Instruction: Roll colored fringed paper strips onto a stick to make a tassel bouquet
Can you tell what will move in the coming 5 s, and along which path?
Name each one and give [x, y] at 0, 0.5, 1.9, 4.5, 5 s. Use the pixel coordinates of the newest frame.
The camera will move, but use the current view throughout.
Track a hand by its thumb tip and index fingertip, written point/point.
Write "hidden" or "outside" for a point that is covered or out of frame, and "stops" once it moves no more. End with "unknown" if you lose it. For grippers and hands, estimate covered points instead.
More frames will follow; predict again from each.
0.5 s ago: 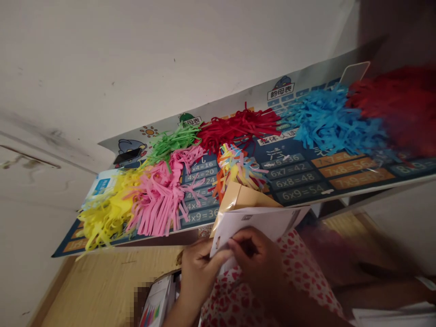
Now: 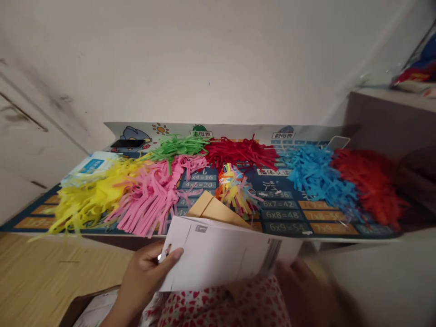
white printed paper packet: [223, 256] [222, 196] [219, 185] [235, 234] [231, 258]
folded brown kraft paper: [215, 210] [177, 175] [203, 176] stops
multicolored paper tassel bundle: [236, 191] [236, 191] [237, 220] hidden hidden
left hand: [182, 252]/[179, 262] [154, 178]/[153, 179] [211, 207]/[223, 187] unknown
right hand: [283, 254]/[281, 254] [247, 232]/[242, 224] [248, 246]/[238, 232] [261, 241]/[263, 218] [248, 287]/[255, 244]

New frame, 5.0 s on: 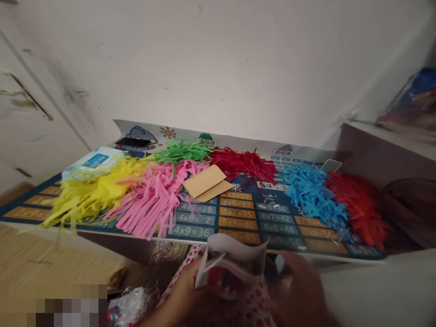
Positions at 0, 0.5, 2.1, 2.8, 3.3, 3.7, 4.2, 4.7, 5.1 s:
white printed paper packet: [232, 268] [225, 273] [230, 258] [230, 257] [232, 258] [232, 261] [233, 260] [230, 256] [229, 253]
left hand: [221, 292]/[224, 270] [221, 299]/[227, 277] [204, 246]/[207, 241] [206, 244]/[215, 236] [212, 244]/[215, 244] [217, 250]/[215, 236] [218, 245]/[221, 238] unknown
right hand: [249, 298]/[257, 254] [226, 310]/[217, 269] unknown

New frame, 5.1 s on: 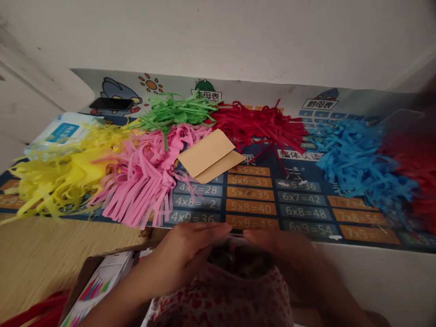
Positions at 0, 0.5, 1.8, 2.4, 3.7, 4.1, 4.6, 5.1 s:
white printed paper packet: [238, 265] [241, 259] [238, 263] [241, 264] [226, 283] [222, 280] [214, 275] [232, 276]
left hand: [210, 242]/[237, 228] [221, 233]/[238, 222] [227, 244]/[235, 242] [228, 256]/[237, 247] unknown
right hand: [263, 249]/[240, 239] [260, 238]/[241, 227] [260, 262]/[253, 242] [265, 258]/[253, 248] [252, 270]/[238, 266] [248, 267]/[233, 262] [243, 265]/[224, 258] [239, 267]/[234, 270]

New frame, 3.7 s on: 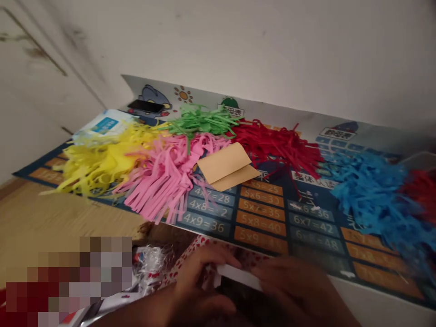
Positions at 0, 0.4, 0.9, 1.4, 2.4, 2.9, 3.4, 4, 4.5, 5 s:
white printed paper packet: [238, 289] [238, 284] [229, 278] [243, 283] [274, 286] [277, 286] [259, 262] [258, 240] [247, 238] [247, 238]
folded brown kraft paper: [228, 167] [228, 167] [228, 167] [228, 167] [228, 167] [228, 167] [228, 167] [222, 168] [224, 181] [224, 196]
right hand: [263, 283]/[249, 276] [259, 279]/[244, 271] [253, 277]/[234, 265] [250, 277]/[243, 280] [257, 290]/[256, 266] [257, 289]/[255, 256] [274, 271]/[266, 252] [241, 166]/[233, 154] [244, 146]/[238, 145] [257, 151]/[252, 137]

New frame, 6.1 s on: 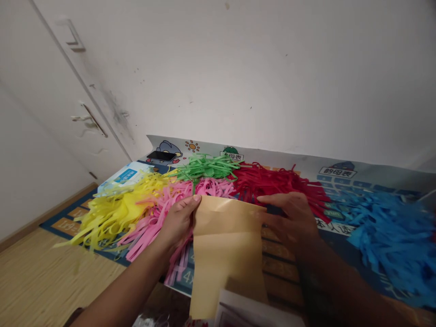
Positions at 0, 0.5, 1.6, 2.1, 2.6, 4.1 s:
white printed paper packet: [255, 313] outside outside outside outside outside
folded brown kraft paper: [228, 253] [223, 230] stops
left hand: [206, 198]/[208, 205] [232, 270]/[231, 234] outside outside outside outside
right hand: [265, 219]/[256, 218] outside/[294, 268] outside unknown

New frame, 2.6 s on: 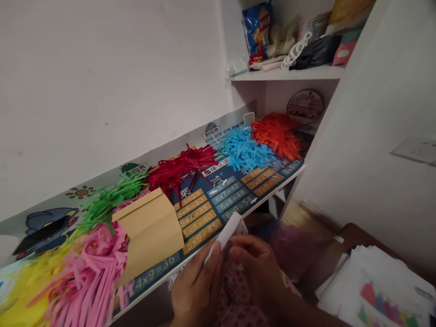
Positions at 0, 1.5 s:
right hand: [229, 253]/[233, 241] [227, 245]/[235, 236]

